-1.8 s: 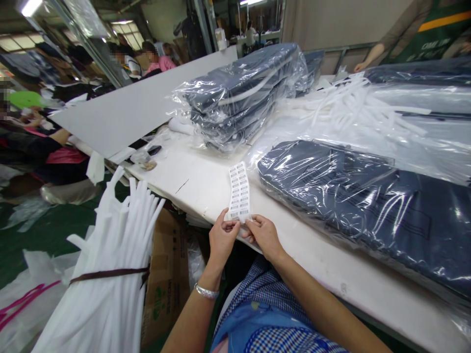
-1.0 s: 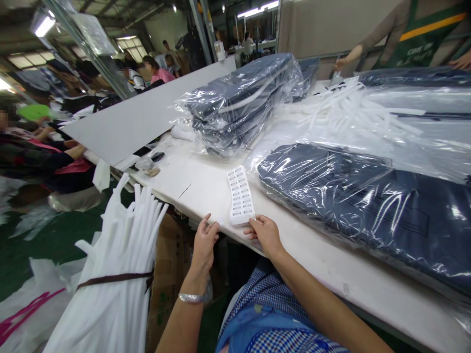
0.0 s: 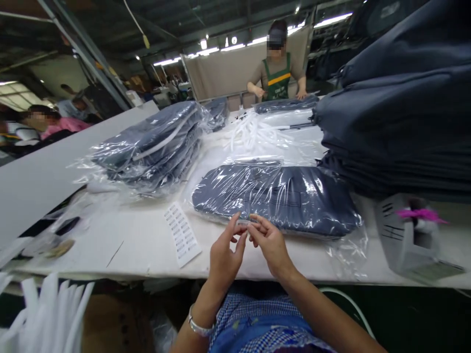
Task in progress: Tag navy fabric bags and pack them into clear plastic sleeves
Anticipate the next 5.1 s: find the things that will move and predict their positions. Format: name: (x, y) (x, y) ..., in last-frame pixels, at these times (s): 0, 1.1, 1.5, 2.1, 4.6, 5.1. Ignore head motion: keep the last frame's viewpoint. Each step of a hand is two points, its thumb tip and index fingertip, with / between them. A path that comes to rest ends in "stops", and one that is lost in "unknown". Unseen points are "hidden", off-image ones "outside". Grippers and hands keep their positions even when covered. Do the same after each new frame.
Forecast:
small barcode sticker: (244, 223) (263, 175) (263, 182) (263, 185) hidden hidden
left hand: (244, 235)/(236, 214) (261, 175)/(256, 162) (261, 181)/(258, 168) (260, 184)/(259, 171) unknown
right hand: (248, 226)/(249, 216) (267, 176)/(266, 171) (268, 181)/(266, 176) (267, 184)/(265, 178) unknown

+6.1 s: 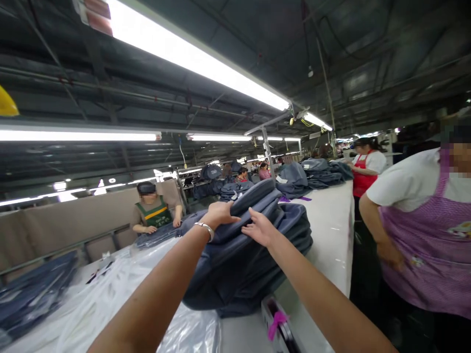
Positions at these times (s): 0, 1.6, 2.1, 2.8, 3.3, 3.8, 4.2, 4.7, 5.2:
navy fabric bag with handles: (239, 206) hidden outside outside outside outside outside outside outside

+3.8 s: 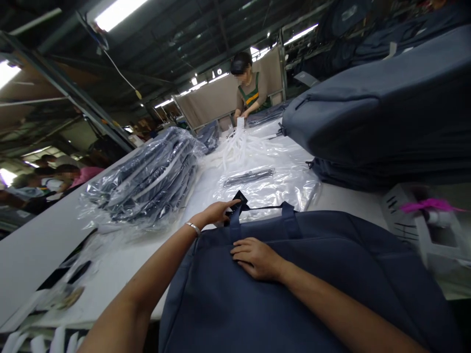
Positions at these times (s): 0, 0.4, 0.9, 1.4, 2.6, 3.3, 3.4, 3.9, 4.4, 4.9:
navy fabric bag with handles: (302, 284) (302, 284) (302, 284) (305, 285) (294, 283) (305, 289) (303, 290) (299, 285) (294, 286) (280, 287)
black hang tag: (239, 200) (215, 216) (209, 224) hidden hidden (232, 237) (234, 242) (249, 255) (248, 263) (253, 256)
left hand: (227, 219)/(237, 201) (214, 212)/(218, 200) (211, 216)/(213, 209) (230, 231)/(236, 223) (219, 227)/(233, 223) (247, 259)/(253, 239) (254, 266)/(254, 243) (239, 268)/(243, 251) (252, 275)/(256, 259) (266, 294)/(271, 273)
right hand: (240, 263)/(231, 262) (241, 253)/(232, 252) (245, 241)/(236, 236) (250, 210)/(237, 196) (237, 202)/(233, 201) (268, 203)/(266, 201) (269, 225)/(265, 218) (270, 300)/(255, 278) (273, 310)/(259, 292) outside

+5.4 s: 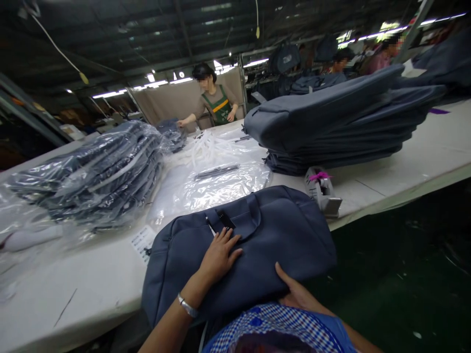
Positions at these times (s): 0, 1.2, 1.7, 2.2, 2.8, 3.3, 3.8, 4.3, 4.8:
white barcode sticker sheet: (144, 242) (144, 242) (144, 242) (144, 242) (137, 242) (93, 274) (90, 277) (102, 291) (87, 274)
navy fabric bag with handles: (243, 250) (265, 156) (237, 202) (243, 218) (245, 219) (245, 219) (245, 221) (238, 224) (239, 225)
left hand: (241, 251)/(241, 236) (220, 201)/(225, 177) (217, 209)/(229, 196) (189, 303)/(200, 311) (159, 264)/(165, 248) (148, 254)/(148, 242) (101, 264)/(99, 250) (83, 304)/(87, 287) (65, 289)/(74, 273)

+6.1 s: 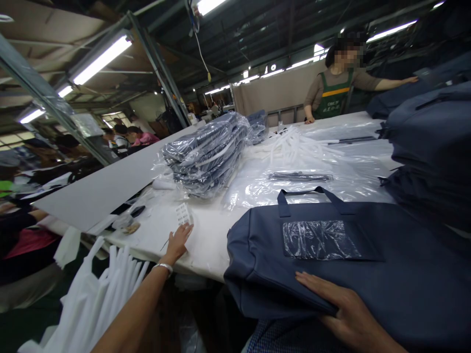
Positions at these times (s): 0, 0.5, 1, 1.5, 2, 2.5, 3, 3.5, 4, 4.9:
navy fabric bag with handles: (342, 270) (347, 271) (323, 280) (289, 270) (293, 264) (302, 264) (304, 265) (304, 257) stops
left hand: (190, 236)/(193, 225) (204, 231)/(211, 225) (284, 278)/(296, 257) (276, 274)/(290, 253) (271, 219)/(277, 213) (279, 197)/(283, 196) (286, 226)/(293, 227) (286, 205)/(283, 205) (285, 187)/(285, 191) (279, 191)/(280, 189)
right hand: (317, 308)/(297, 278) (321, 309)/(297, 277) (301, 346)/(267, 287) (258, 299)/(254, 292) (290, 256)/(283, 245) (302, 248)/(294, 237) (290, 239)/(284, 227) (290, 242)/(282, 232) (304, 200)/(299, 190) (358, 191)/(347, 188)

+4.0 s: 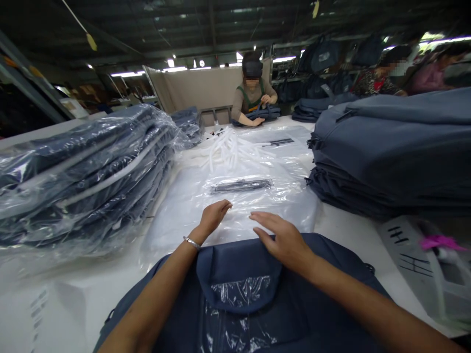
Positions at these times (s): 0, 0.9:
right hand: (255, 231)/(247, 218) (294, 196)/(286, 193)

